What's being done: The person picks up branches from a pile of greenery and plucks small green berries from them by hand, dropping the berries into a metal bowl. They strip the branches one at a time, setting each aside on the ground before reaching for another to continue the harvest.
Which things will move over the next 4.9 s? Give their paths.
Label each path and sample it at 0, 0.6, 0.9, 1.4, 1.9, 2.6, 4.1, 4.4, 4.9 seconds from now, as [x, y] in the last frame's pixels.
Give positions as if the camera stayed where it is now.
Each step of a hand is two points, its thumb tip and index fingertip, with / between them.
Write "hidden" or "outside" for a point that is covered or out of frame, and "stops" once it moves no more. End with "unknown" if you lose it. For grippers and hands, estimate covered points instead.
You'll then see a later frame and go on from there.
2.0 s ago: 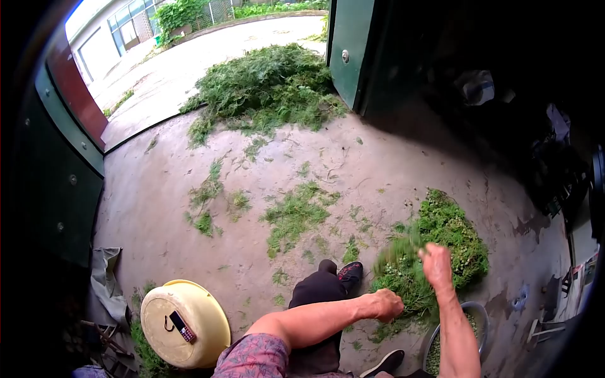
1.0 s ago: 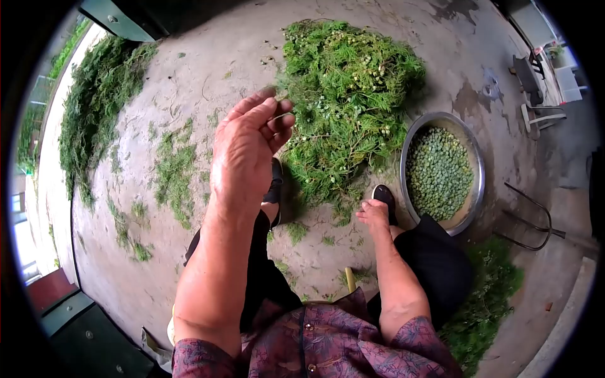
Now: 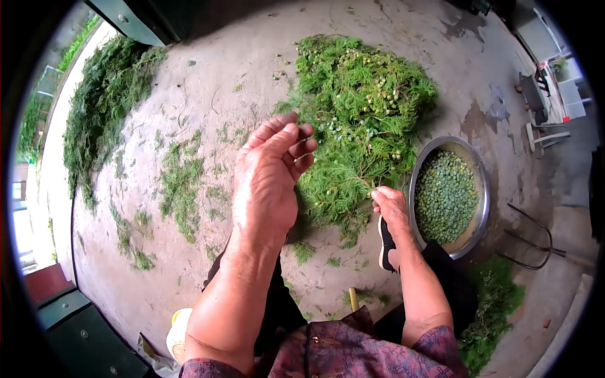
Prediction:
green cypress branch: [342, 185] [327, 125] [337, 126] [380, 146] [377, 155] [361, 148] [367, 208] [363, 230] [319, 198]
left hand: [290, 126]/[295, 117] [353, 124]/[357, 129] [369, 135]/[376, 131] [428, 177]/[422, 186] [442, 173]/[437, 173] [402, 140]/[398, 167] [349, 121]/[342, 94] [320, 125]/[323, 99] [139, 164]/[143, 154]
right hand: [373, 193]/[371, 196] [362, 228]/[358, 225] [407, 213]/[410, 196] [438, 175]/[442, 162] [486, 174]/[473, 171] [402, 228]/[408, 207] [405, 215]/[407, 212] [383, 260]/[385, 257] [301, 191]/[304, 188]

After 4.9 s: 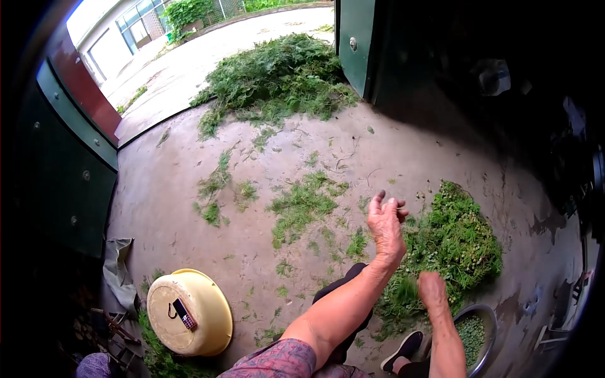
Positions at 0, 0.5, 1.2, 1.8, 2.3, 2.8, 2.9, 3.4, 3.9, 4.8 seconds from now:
yellow plastic basin: [188, 313] [188, 313] [188, 313] [170, 316] [177, 319] [179, 320] [184, 319] [194, 317] [207, 296] [258, 253]
left hand: [392, 199]/[385, 192] [251, 271]/[250, 265] [193, 341]/[191, 336] [199, 337]/[197, 333] [205, 336]/[203, 333] [198, 341]/[191, 337] [191, 345]/[177, 348] [188, 352]/[180, 348] [199, 330]/[185, 325] [238, 271]/[223, 262]
right hand: [421, 281]/[421, 280] [318, 296]/[313, 285] [302, 297]/[301, 289] [310, 301]/[308, 294] [311, 302]/[310, 295] [309, 301]/[309, 295] [310, 301]/[309, 295] [314, 302]/[314, 295] [313, 303]/[313, 297] [417, 328]/[421, 320]

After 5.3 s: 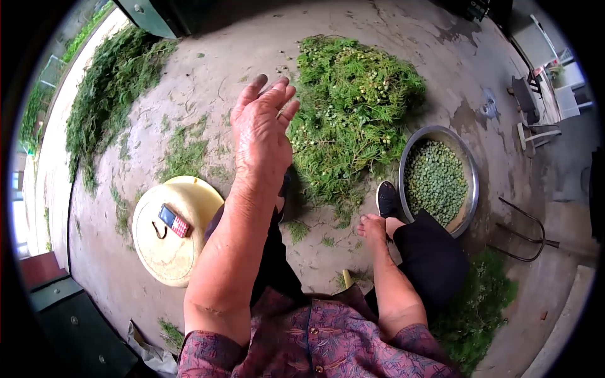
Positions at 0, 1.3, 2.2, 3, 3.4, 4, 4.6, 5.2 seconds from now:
large green cypress branch: [342, 159] [342, 159] [358, 117] [351, 126] [361, 128] [375, 128] [376, 133] [366, 123]
left hand: [279, 84]/[267, 78] [310, 78]/[309, 76] [359, 80]/[340, 68] [380, 95]/[377, 100] [396, 112]/[389, 118] [392, 98]/[388, 103] [395, 103]/[386, 86] [377, 87]/[365, 74]
right hand: [361, 216]/[362, 214] [339, 181]/[343, 181] [349, 176]/[356, 173] [413, 123]/[417, 114] [397, 107]/[405, 98] [410, 109]/[412, 108] [429, 103]/[419, 106] [397, 131]/[409, 117]

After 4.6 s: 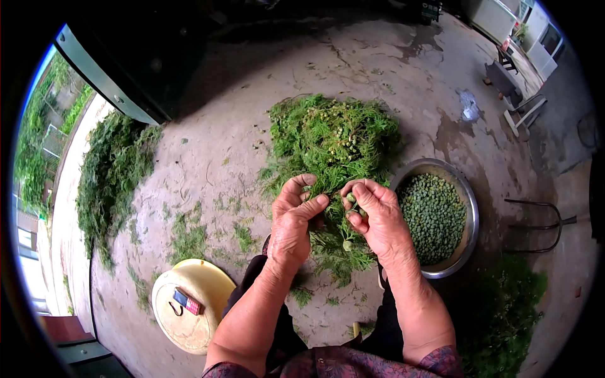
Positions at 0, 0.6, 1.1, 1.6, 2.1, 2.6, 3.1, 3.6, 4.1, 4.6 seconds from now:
large green cypress branch: [328, 215] [318, 207] [327, 175] [318, 179] [327, 188] [311, 193] [303, 188] [301, 187] [313, 184] [338, 203]
left hand: [324, 196]/[314, 179] [305, 184]/[295, 170] [324, 193]/[286, 169] [334, 208]/[332, 196] [336, 218]/[331, 201] [312, 202]/[311, 196] [270, 177]/[256, 168] [323, 194]/[319, 189] [328, 201]/[334, 196] [342, 204]/[341, 217]
right hand: [357, 185]/[348, 192] [333, 223]/[342, 205] [377, 175]/[366, 187] [347, 197]/[355, 197] [363, 192]/[356, 203] [349, 195]/[353, 185] [349, 192]/[349, 197] [328, 208]/[329, 206] [348, 195]/[346, 186] [362, 197]/[357, 194]

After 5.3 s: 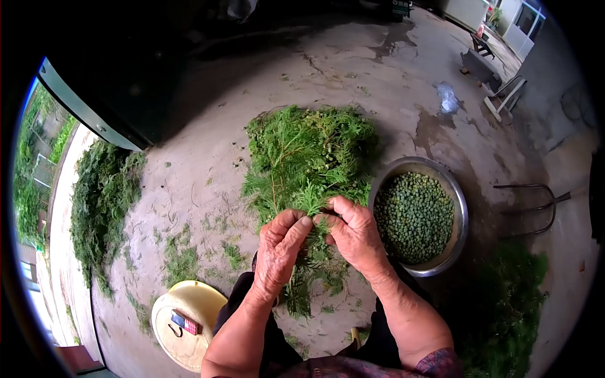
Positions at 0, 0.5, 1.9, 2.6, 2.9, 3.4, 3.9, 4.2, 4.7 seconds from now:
large green cypress branch: [298, 208] [320, 225] [285, 234] [286, 221] [279, 232] [291, 247] [306, 253] [311, 258] [320, 264]
left hand: [307, 221]/[310, 228] [289, 217]/[282, 225] [228, 203]/[251, 214] [313, 235]/[314, 219] [330, 248]/[326, 227] [315, 225]/[314, 232] [319, 232]/[318, 233] [328, 232]/[325, 232] [311, 226]/[303, 235]
right hand: [315, 217]/[318, 212] [399, 191]/[399, 183] [309, 258]/[284, 266] [302, 264]/[305, 258] [302, 273]/[302, 273] [317, 243]/[309, 234] [335, 231]/[335, 218] [352, 227]/[357, 218] [415, 196]/[414, 198]

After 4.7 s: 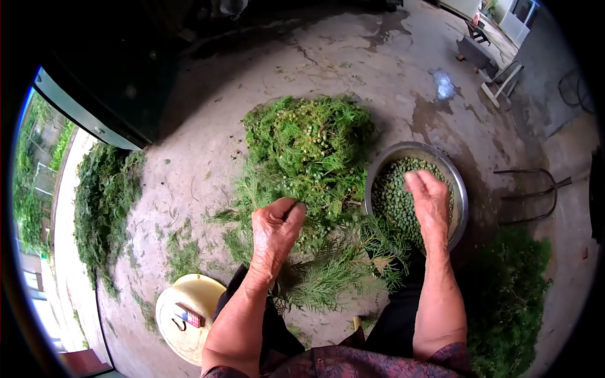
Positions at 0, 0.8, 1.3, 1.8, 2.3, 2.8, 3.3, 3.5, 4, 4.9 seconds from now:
large green cypress branch: [312, 246] [317, 245] [310, 240] [290, 222] [298, 217] [310, 216] [306, 219] [309, 223] [295, 234] [267, 251]
left hand: [301, 207]/[295, 216] [331, 227]/[327, 225] [323, 224]/[320, 224] [285, 193]/[289, 198] [283, 188]/[287, 190] [307, 210]/[310, 205] [310, 207]/[311, 204] [309, 213]/[310, 207] [301, 217]/[308, 214] [255, 222]/[260, 211]
right hand: [407, 175]/[407, 178] [327, 217]/[328, 187] [325, 217]/[327, 202] [424, 178]/[428, 161] [325, 213]/[325, 196] [333, 198]/[333, 178] [324, 207]/[322, 195] [324, 211]/[321, 201] [328, 208]/[323, 200] [347, 273]/[353, 238]

